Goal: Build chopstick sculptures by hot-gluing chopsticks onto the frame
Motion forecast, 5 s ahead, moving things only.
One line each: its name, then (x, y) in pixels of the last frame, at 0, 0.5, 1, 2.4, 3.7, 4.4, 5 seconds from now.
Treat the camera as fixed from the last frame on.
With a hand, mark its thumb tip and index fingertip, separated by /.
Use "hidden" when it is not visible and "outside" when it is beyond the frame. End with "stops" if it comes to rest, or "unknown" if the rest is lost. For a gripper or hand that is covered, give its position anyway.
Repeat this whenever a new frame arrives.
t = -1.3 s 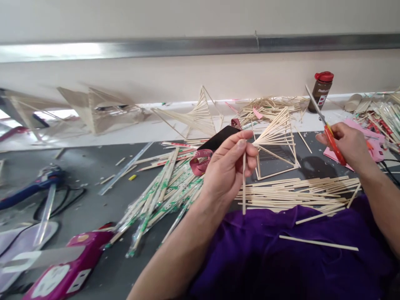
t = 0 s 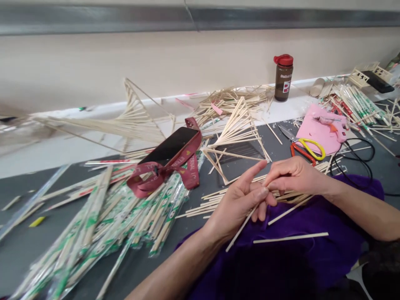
single wooden chopstick: (246, 219) (265, 207) (266, 209) (266, 201) (262, 194) (262, 195) (301, 148)
fanned chopstick sculpture with square base: (238, 137) (238, 137) (238, 137) (238, 137) (238, 137) (258, 134) (264, 135)
left hand: (273, 188)/(268, 163) (276, 192)/(271, 198) (280, 194)/(273, 200) (273, 192)/(272, 195) (269, 180)/(267, 186) (269, 181)/(266, 187) (302, 154)/(304, 142)
right hand: (267, 189)/(262, 191) (271, 174)/(270, 177) (271, 148)/(264, 138) unknown

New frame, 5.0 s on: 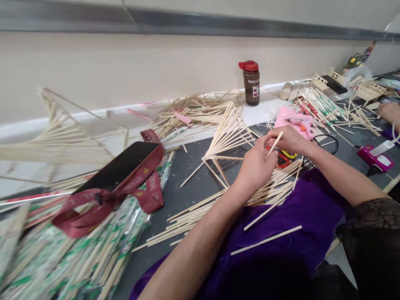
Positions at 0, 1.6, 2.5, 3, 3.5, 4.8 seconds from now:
single wooden chopstick: (271, 149) (259, 149) (219, 131) (198, 135) (166, 109) (200, 150)
pink hot glue gun: (301, 124) (303, 121) (273, 34) hidden hidden (242, 94)
fanned chopstick sculpture with square base: (230, 142) (192, 146) stops
left hand: (273, 155)/(274, 143) (258, 152)/(259, 159) (230, 128)/(241, 128) (199, 140)/(217, 140) (170, 121)/(199, 123) (203, 135)/(210, 130)
right hand: (268, 141)/(267, 145) (303, 131)/(310, 129) (276, 73)/(268, 71) unknown

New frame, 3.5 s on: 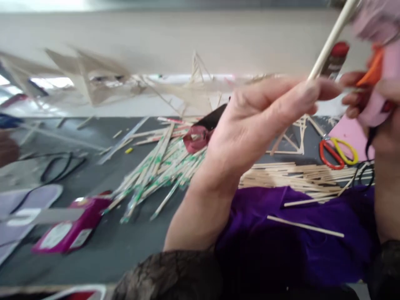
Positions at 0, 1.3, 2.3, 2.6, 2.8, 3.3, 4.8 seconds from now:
single wooden chopstick: (317, 67) (280, 119) (279, 122) (269, 102) (247, 81) (222, 72) (252, 97)
pink hot glue gun: hidden (350, 83) (341, 90) (365, 80) (364, 82) (337, 102) (364, 79)
left hand: (312, 79)/(334, 86) (290, 107)/(291, 105) (288, 106)/(291, 105) (279, 87)/(281, 94) (250, 61)/(253, 61) (207, 40)/(211, 42) (230, 58)/(233, 58)

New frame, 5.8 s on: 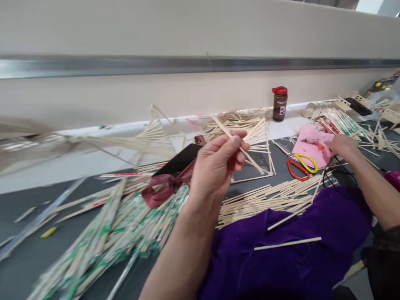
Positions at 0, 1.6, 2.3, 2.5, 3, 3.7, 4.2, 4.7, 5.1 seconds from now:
single wooden chopstick: (238, 145) (242, 151) (243, 154) (242, 154) (243, 154) (239, 158) stops
fanned chopstick sculpture with square base: (255, 145) (248, 146) (245, 147) (244, 147) (245, 147) (242, 150) stops
left hand: (246, 138)/(245, 135) (213, 157)/(210, 149) (226, 157)/(222, 151) (225, 156)/(223, 151) (225, 155)/(224, 152) (223, 157)/(218, 156) (223, 157)/(215, 155) (222, 158)/(217, 157) (222, 157)/(217, 157)

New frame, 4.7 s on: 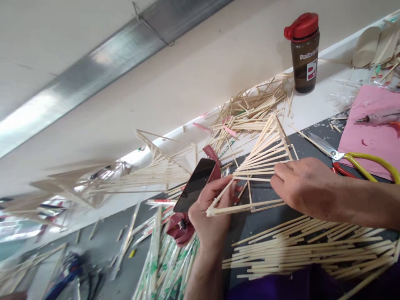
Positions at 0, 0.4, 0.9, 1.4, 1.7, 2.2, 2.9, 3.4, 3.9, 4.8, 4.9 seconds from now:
fanned chopstick sculpture with square base: (259, 163) (258, 163) (258, 163) (259, 160) (260, 159) (265, 157) stops
left hand: (234, 182)/(230, 178) (235, 182)/(230, 179) (235, 181)/(230, 179) (236, 181)/(230, 176) (236, 180)/(232, 175) (237, 178)/(233, 172) (238, 178)/(236, 171) stops
right hand: (289, 184)/(285, 190) (289, 183)/(285, 190) (287, 184)/(284, 191) (284, 179)/(284, 184) (282, 178)/(285, 182) (310, 170)/(308, 171) (294, 185)/(291, 187) (282, 184)/(285, 183) (274, 182)/(276, 180) (278, 180)/(279, 179) (280, 179)/(281, 178)

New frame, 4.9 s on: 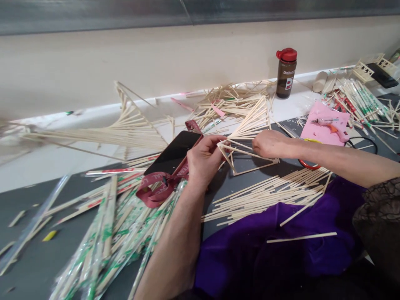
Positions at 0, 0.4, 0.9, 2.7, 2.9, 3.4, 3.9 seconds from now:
right hand: (259, 149)/(258, 153) (261, 148)/(258, 150) (258, 140)/(256, 142) (254, 137)/(251, 138) (258, 138)/(255, 139) (277, 138)/(273, 140) (272, 145)/(271, 151)

